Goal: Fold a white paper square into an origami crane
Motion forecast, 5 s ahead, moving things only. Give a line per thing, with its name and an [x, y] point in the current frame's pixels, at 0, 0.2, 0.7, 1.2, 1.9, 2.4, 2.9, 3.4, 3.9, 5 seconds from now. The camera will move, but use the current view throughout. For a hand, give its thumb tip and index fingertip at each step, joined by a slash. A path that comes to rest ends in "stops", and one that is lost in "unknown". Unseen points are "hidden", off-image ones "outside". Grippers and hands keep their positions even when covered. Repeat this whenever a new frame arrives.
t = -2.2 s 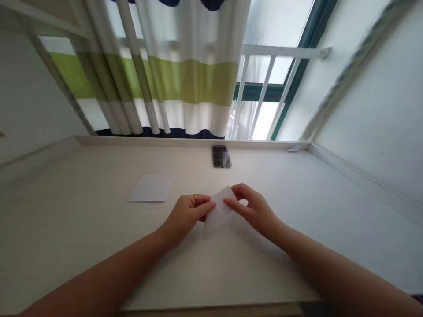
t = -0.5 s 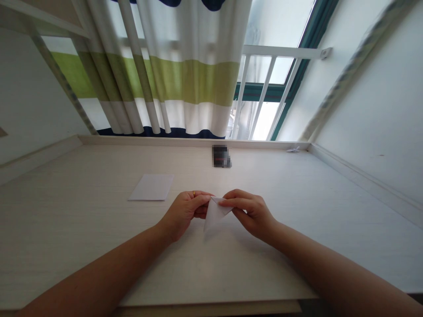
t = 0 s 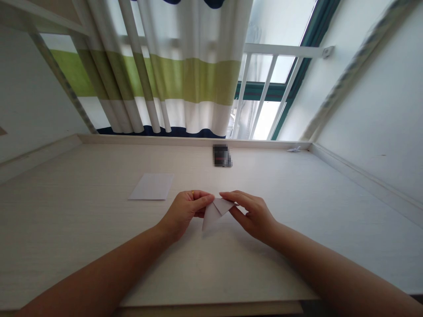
folded white origami paper: [215, 211] [215, 212] [215, 212] [215, 219] [216, 220] [215, 220] [214, 221] [214, 214] [211, 206] [204, 201]
left hand: [216, 196]/[216, 201] [216, 196]/[216, 201] [216, 197]/[216, 199] [220, 204]/[221, 206] [222, 205]/[221, 206] [220, 204]/[218, 208] [221, 204]/[217, 210] [218, 200]/[216, 204] [213, 193]/[210, 196] [205, 189]/[203, 192]
right hand: [231, 205]/[218, 196] [232, 205]/[219, 203] [231, 206]/[216, 195] [220, 207]/[219, 214] [220, 206]/[220, 214] [221, 207]/[220, 213] [220, 208]/[219, 216] [224, 203]/[222, 212] [228, 198]/[229, 209] [233, 189]/[235, 205]

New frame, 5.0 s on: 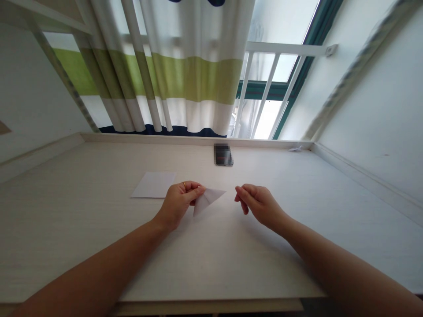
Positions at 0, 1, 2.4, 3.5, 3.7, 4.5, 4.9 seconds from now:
folded white origami paper: [206, 199] [217, 224] [217, 204] [223, 211] [223, 211] [222, 207] [222, 207]
left hand: [208, 187]/[205, 191] [224, 203]/[222, 210] [213, 191]/[209, 196] [226, 207]/[220, 206] [226, 206]/[220, 206] [223, 202]/[218, 203] [221, 201]/[219, 200]
right hand: [235, 187]/[237, 204] [224, 209]/[228, 217] [223, 200]/[226, 207] [220, 217]/[225, 211] [220, 216]/[225, 210] [221, 211]/[225, 208] [222, 208]/[225, 207]

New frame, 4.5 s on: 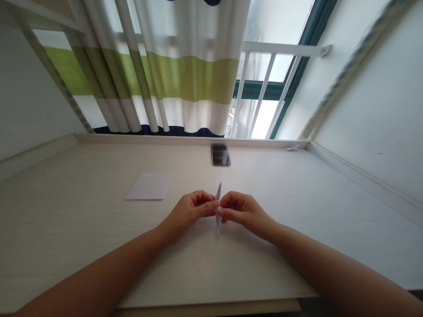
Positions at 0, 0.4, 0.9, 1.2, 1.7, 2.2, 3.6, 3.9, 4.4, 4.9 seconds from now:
folded white origami paper: [219, 208] [218, 208] [225, 207] [232, 208] [229, 220] [224, 219] [218, 218] [218, 216] [223, 227] [223, 223]
left hand: [219, 202]/[215, 204] [218, 202]/[215, 201] [225, 216]/[216, 206] [228, 223]/[217, 195] [223, 203]/[223, 208] [221, 201]/[220, 206] [222, 210]/[208, 196] [222, 209]/[204, 200] [225, 218]/[208, 202] [225, 212]/[209, 202]
right hand: [217, 212]/[221, 209] [218, 209]/[222, 208] [225, 209]/[221, 204] [228, 209]/[225, 204] [228, 208]/[221, 209] [229, 210]/[219, 205] [219, 205]/[221, 209] [222, 207]/[224, 209] [219, 206]/[221, 209] [221, 203]/[226, 208]

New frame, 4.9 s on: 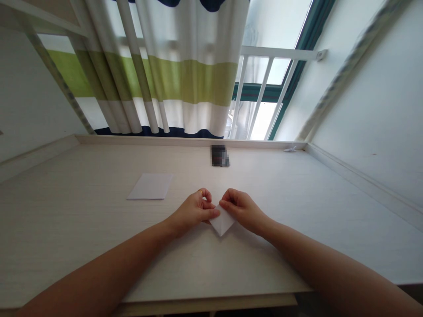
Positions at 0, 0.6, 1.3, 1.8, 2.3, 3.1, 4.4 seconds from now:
folded white origami paper: [222, 221] [217, 203] [210, 202] [215, 201] [215, 194] [214, 196] [212, 192]
left hand: [224, 211]/[208, 201] [217, 197]/[202, 199] [213, 196]/[209, 192] [215, 193]/[214, 191] [213, 192]/[214, 187] [216, 204]/[214, 194] [214, 198]/[206, 199]
right hand: [220, 202]/[224, 207] [223, 196]/[228, 203] [227, 195]/[233, 198] [218, 198]/[226, 206] [223, 199]/[229, 202] [222, 198]/[227, 201] [221, 200]/[224, 199]

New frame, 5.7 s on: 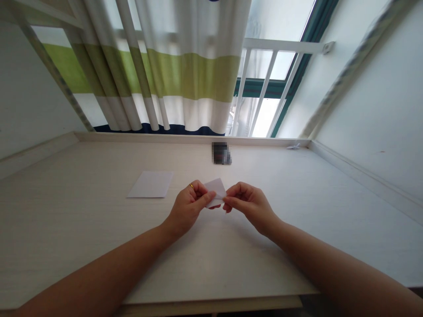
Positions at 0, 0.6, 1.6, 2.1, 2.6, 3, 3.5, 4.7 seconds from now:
folded white origami paper: [213, 193] [214, 193] [217, 197] [216, 196] [215, 196] [213, 199] [214, 200] [214, 205]
left hand: [217, 191]/[207, 196] [217, 191]/[207, 196] [218, 195]/[209, 198] [218, 194]/[204, 191] [220, 198]/[206, 179] [222, 202]/[209, 182] [217, 201]/[208, 183] [214, 206]/[211, 188]
right hand: [224, 198]/[230, 198] [227, 193]/[230, 195] [221, 200]/[225, 212] [221, 200]/[227, 210] [221, 202]/[227, 211] [217, 204]/[225, 214] [221, 205]/[230, 213] [223, 196]/[231, 211]

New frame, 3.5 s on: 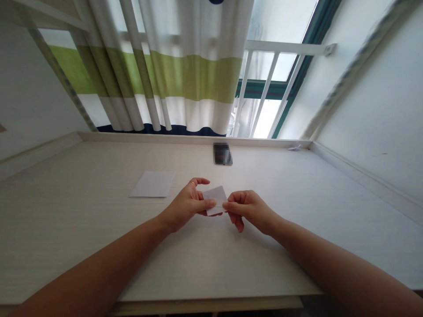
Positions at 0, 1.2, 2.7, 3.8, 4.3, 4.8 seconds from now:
folded white origami paper: [215, 200] [216, 205] [216, 205] [217, 209] [219, 213] [220, 206]
left hand: [219, 201]/[210, 184] [215, 206]/[212, 188] [215, 201]/[206, 187] [221, 206]/[218, 200] [222, 210]/[220, 204] [223, 206]/[215, 200]
right hand: [222, 205]/[231, 213] [224, 196]/[232, 211] [225, 216]/[229, 221] [234, 222]/[228, 213] [231, 225]/[226, 216] [226, 206]/[226, 210]

